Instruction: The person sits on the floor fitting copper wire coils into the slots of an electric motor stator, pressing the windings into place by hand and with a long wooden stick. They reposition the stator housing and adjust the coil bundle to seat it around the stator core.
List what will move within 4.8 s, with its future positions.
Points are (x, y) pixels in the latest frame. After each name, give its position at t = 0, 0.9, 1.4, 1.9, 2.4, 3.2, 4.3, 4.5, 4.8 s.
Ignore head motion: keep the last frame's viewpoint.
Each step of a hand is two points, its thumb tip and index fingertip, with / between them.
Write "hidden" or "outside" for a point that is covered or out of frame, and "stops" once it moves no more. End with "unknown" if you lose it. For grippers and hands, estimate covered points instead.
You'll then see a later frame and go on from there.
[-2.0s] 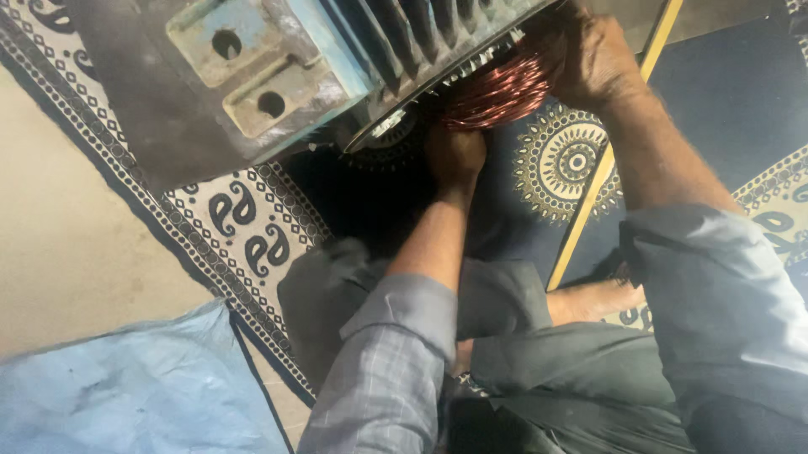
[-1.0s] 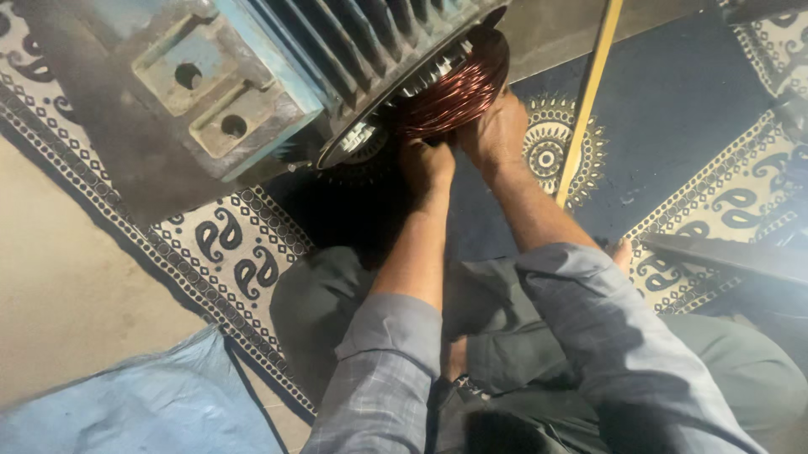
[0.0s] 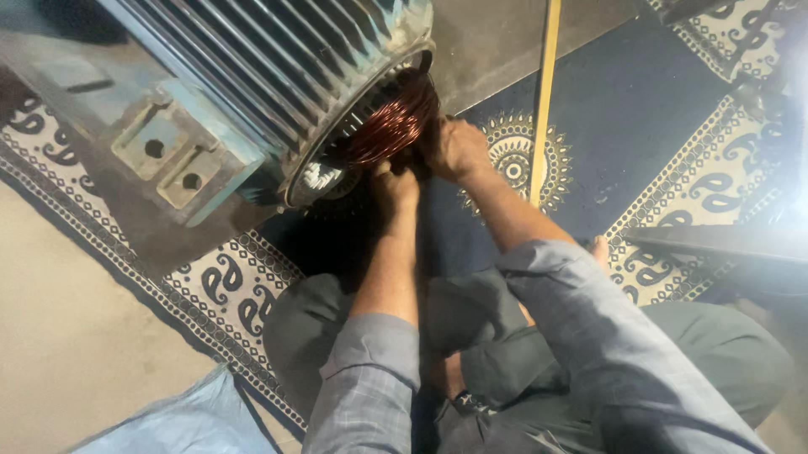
copper wire coil bundle: (394, 125) (383, 117) (383, 117) (383, 117) (391, 138) (409, 131) (411, 98) (428, 107) (433, 109)
left hand: (405, 149)/(399, 138) (399, 152)/(386, 157) (321, 143)/(301, 145) (395, 148)/(421, 167) (410, 143)/(418, 152) (416, 131)/(429, 135) (419, 132)/(415, 130) (436, 136)/(434, 128) (428, 135)/(412, 121)
right hand: (423, 132)/(437, 121) (417, 162)/(432, 157) (431, 206)/(439, 202) (439, 204)/(445, 204) (447, 213)/(455, 219) (434, 127)/(446, 112) (445, 138)/(461, 116) (446, 110)/(452, 89) (451, 116)/(451, 107)

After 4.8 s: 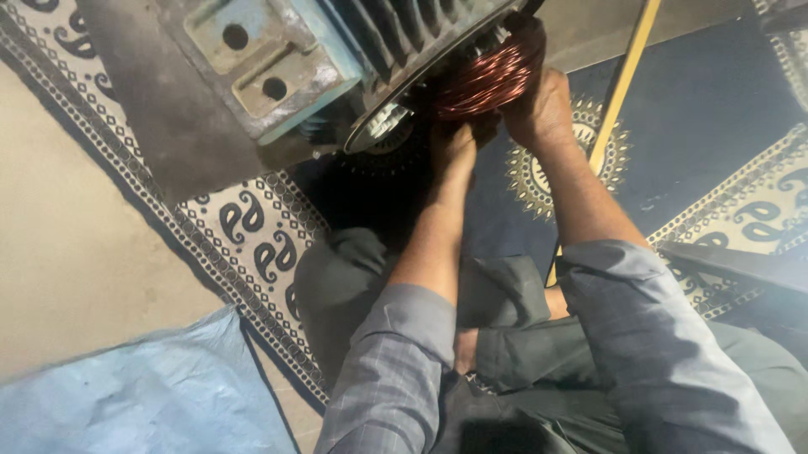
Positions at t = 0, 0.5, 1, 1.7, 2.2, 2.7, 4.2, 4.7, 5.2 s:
copper wire coil bundle: (485, 79) (461, 59) (453, 86) (439, 114) (424, 105) (435, 82) (435, 66) (420, 75) (431, 79)
left hand: (469, 107)/(454, 89) (457, 96)/(463, 106) (450, 98)/(442, 83) (445, 126)/(443, 121) (433, 120)/(428, 108) (420, 129)/(413, 122) (357, 100)/(365, 59) (357, 144)/(351, 126) (447, 114)/(428, 78)
right hand: (500, 91)/(502, 81) (500, 141)/(512, 127) (481, 90)/(490, 70) (453, 103)/(461, 89) (445, 98)/(450, 91) (468, 96)/(508, 59) (489, 146)/(477, 142) (411, 113)/(427, 115) (407, 116)/(420, 107)

